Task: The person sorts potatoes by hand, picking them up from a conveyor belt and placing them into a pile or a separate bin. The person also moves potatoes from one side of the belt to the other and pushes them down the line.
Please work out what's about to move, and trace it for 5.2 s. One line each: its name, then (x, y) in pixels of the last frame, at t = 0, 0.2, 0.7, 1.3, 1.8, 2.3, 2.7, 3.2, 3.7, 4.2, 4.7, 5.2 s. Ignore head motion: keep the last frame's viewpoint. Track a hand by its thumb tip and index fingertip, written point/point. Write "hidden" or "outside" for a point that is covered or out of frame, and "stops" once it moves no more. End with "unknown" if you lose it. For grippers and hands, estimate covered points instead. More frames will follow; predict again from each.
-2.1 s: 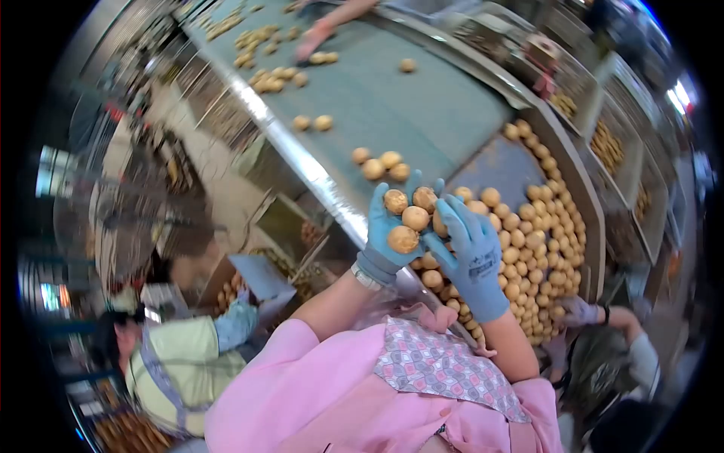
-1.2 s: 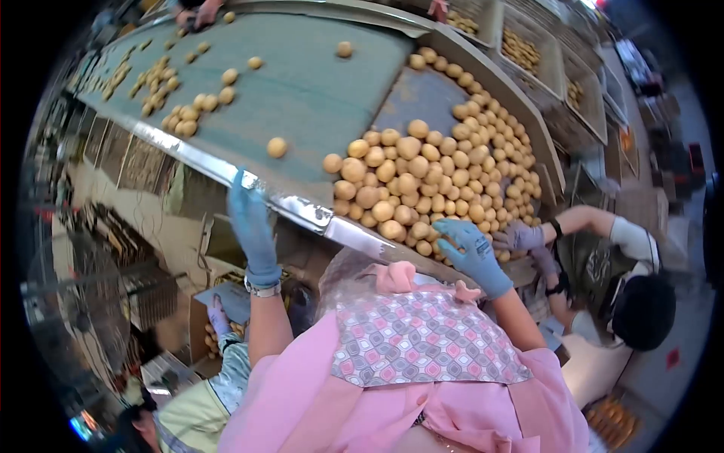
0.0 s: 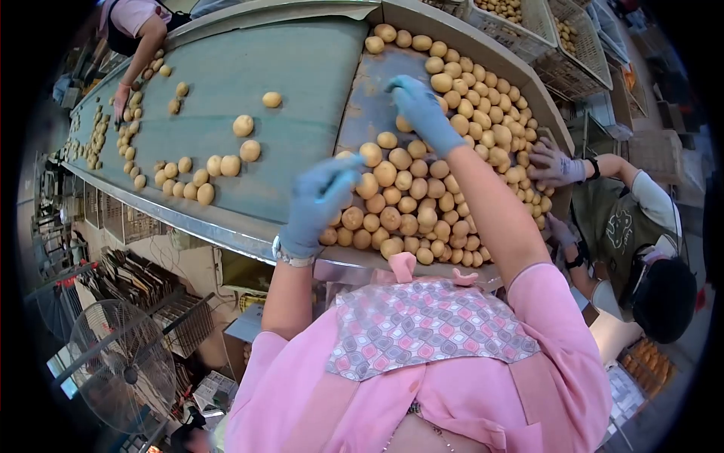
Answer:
small rough brown potato: hidden hidden hidden hidden (317, 165) (293, 143) (292, 146) (255, 151) (274, 149) (272, 150) (272, 151) (279, 150)
left hand: (348, 173)/(355, 163) (362, 177)/(365, 170) (291, 154)/(295, 134) (321, 148)/(361, 137) (306, 160)/(317, 136) (279, 149)/(292, 126) (275, 146)/(301, 125) (237, 158)/(256, 129) (256, 150)/(275, 126) (258, 150)/(275, 129) (258, 150)/(275, 131) (263, 149)/(280, 132)
right hand: (396, 92)/(389, 90) (414, 164)/(406, 161) (341, 186)/(339, 180) (487, 67)/(473, 56) (434, 126)/(428, 112) (476, 71)/(480, 44) (396, 174)/(385, 150) (473, 189)/(469, 174) (431, 179)/(426, 164) (435, 165)/(431, 157) (473, 135)/(465, 120) (475, 108)/(469, 100)

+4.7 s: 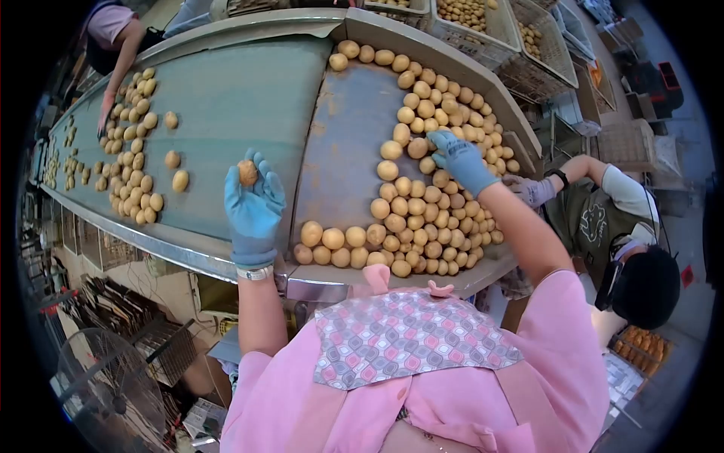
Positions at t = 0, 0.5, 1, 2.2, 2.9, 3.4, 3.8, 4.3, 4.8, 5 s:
small rough brown potato: (247, 173) (253, 172) (259, 173) (250, 167) (204, 203) (216, 315) hidden hidden hidden hidden
tan potato: hidden hidden hidden (264, 192) (227, 218) (225, 311) hidden hidden hidden hidden
blemished yellow potato: hidden hidden hidden (351, 117) (263, 175) (220, 297) hidden hidden hidden hidden
left hand: (233, 173)/(249, 153) (238, 171)/(254, 154) (244, 172)/(261, 156) (238, 170)/(265, 151) (202, 210)/(221, 175) (207, 320)/(205, 305) (197, 293)/(196, 292) (310, 209)/(300, 180) (331, 216)/(325, 184) (306, 199)/(299, 169)
right hand: (440, 147)/(432, 133) (441, 120)/(435, 113) (405, 196)/(391, 194) (420, 86)/(429, 71) (307, 207)/(302, 171) (366, 219)/(359, 192) (388, 265)/(378, 241) (354, 260)/(334, 237) (363, 217)/(353, 187) (368, 177)/(370, 150)

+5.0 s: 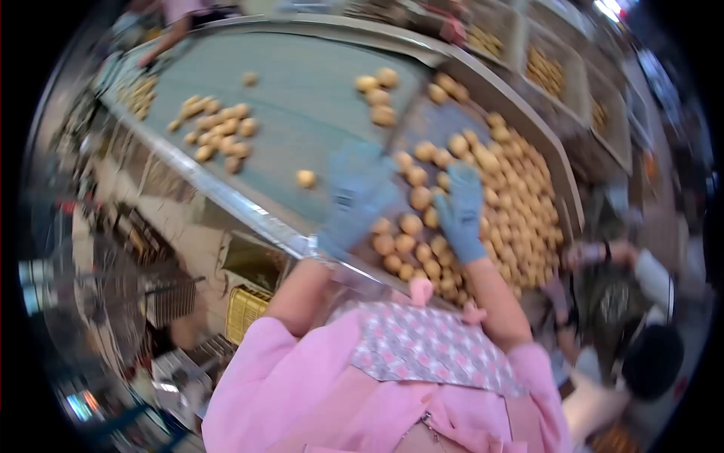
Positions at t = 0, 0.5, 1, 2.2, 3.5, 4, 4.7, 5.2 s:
rough scabby potato: (384, 116) (384, 116) (384, 116) (382, 191) (361, 187) (344, 197) (232, 283) hidden
tan potato: hidden hidden hidden (388, 219) (379, 207) (362, 219) (240, 275) hidden
round tan potato: hidden hidden hidden hidden (386, 184) (373, 192) (242, 265) hidden
small yellow potato: hidden hidden hidden hidden (471, 187) (389, 221) hidden hidden
left hand: (386, 193)/(389, 166) (365, 171)/(365, 153) (384, 183)/(393, 168) (365, 172)/(408, 165) (354, 166)/(397, 156) (378, 197)/(397, 169) (226, 282)/(232, 269) (339, 216)/(349, 184)
right hand: (437, 197)/(446, 174) (450, 206)/(451, 190) (483, 180)/(500, 177) (434, 126)/(438, 117) (461, 191)/(469, 179) (441, 170)/(460, 141) (376, 232)/(386, 187) (449, 270)/(452, 253)

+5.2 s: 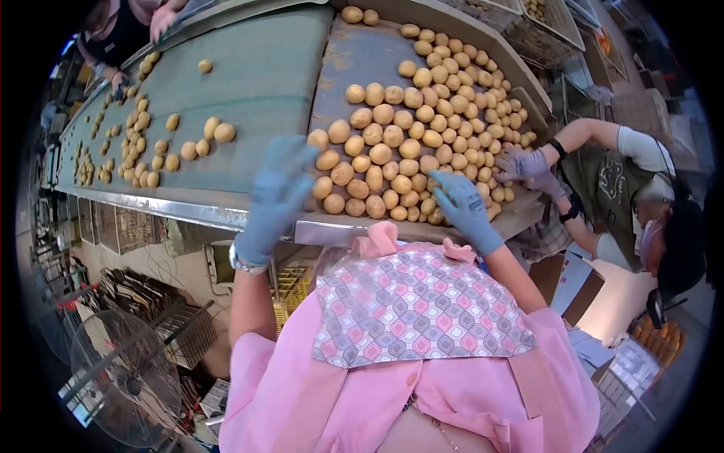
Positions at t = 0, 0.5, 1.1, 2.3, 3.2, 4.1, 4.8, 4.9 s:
round yellow potato: hidden hidden (314, 108) (236, 124) (243, 122) hidden hidden hidden
large round potato: hidden hidden hidden hidden (275, 113) (199, 149) hidden hidden
left hand: (307, 179)/(304, 145) (287, 136)/(293, 108) (273, 132)/(295, 113) (215, 118)/(247, 92) (229, 116)/(263, 87) (180, 161)/(214, 125) (234, 313)/(237, 306) (242, 314)/(245, 307)
right hand: (436, 192)/(433, 174) (463, 155)/(462, 142) (321, 108)/(319, 85) (400, 178)/(393, 143) (427, 40)/(422, 25) (194, 182)/(172, 156) (187, 321)/(165, 319) (220, 299)/(197, 297)

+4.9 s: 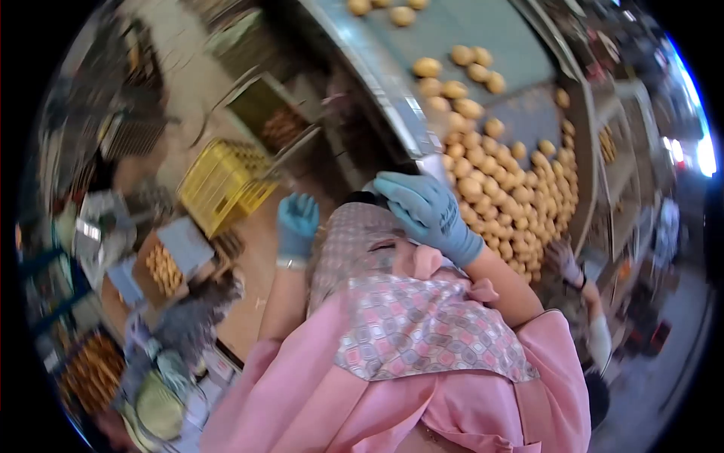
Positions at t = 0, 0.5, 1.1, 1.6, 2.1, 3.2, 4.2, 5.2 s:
scarred oval potato: hidden hidden hidden (537, 169) (514, 119) (478, 31) outside outside
dark-spotted potato: hidden hidden hidden (596, 160) (565, 138) (503, 47) outside outside
blemished brown potato: hidden hidden hidden hidden hidden hidden (495, 13) outside
left hand: (284, 196)/(294, 194) (495, 147)/(520, 145) (530, 85)/(549, 87) (540, 132)/(542, 134) (520, 125)/(529, 121) (474, 10)/(497, 30) outside/(509, 3) outside
right hand: (393, 207)/(380, 185) (487, 257)/(490, 247) (448, 138)/(450, 129) (528, 177)/(532, 161) (555, 135)/(559, 135) (555, 159)/(573, 156) (527, 84)/(538, 70) (604, 126)/(590, 104)

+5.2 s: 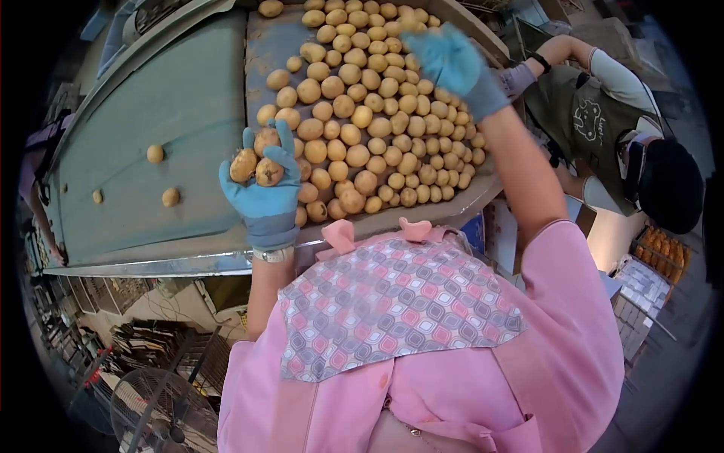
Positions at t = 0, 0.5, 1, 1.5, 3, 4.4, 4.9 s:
left hand: (223, 164)/(245, 129) (224, 164)/(249, 129) (221, 164)/(244, 130) (228, 162)/(251, 131) (167, 305)/(164, 304) (300, 191)/(302, 175) (273, 172)/(274, 152)
right hand: (439, 38)/(412, 36) (395, 216)/(392, 207) (392, 200)/(396, 186) (458, 24)/(435, 18) (415, 164)/(397, 168) (419, 38)/(417, 17) (366, 53)/(358, 42)

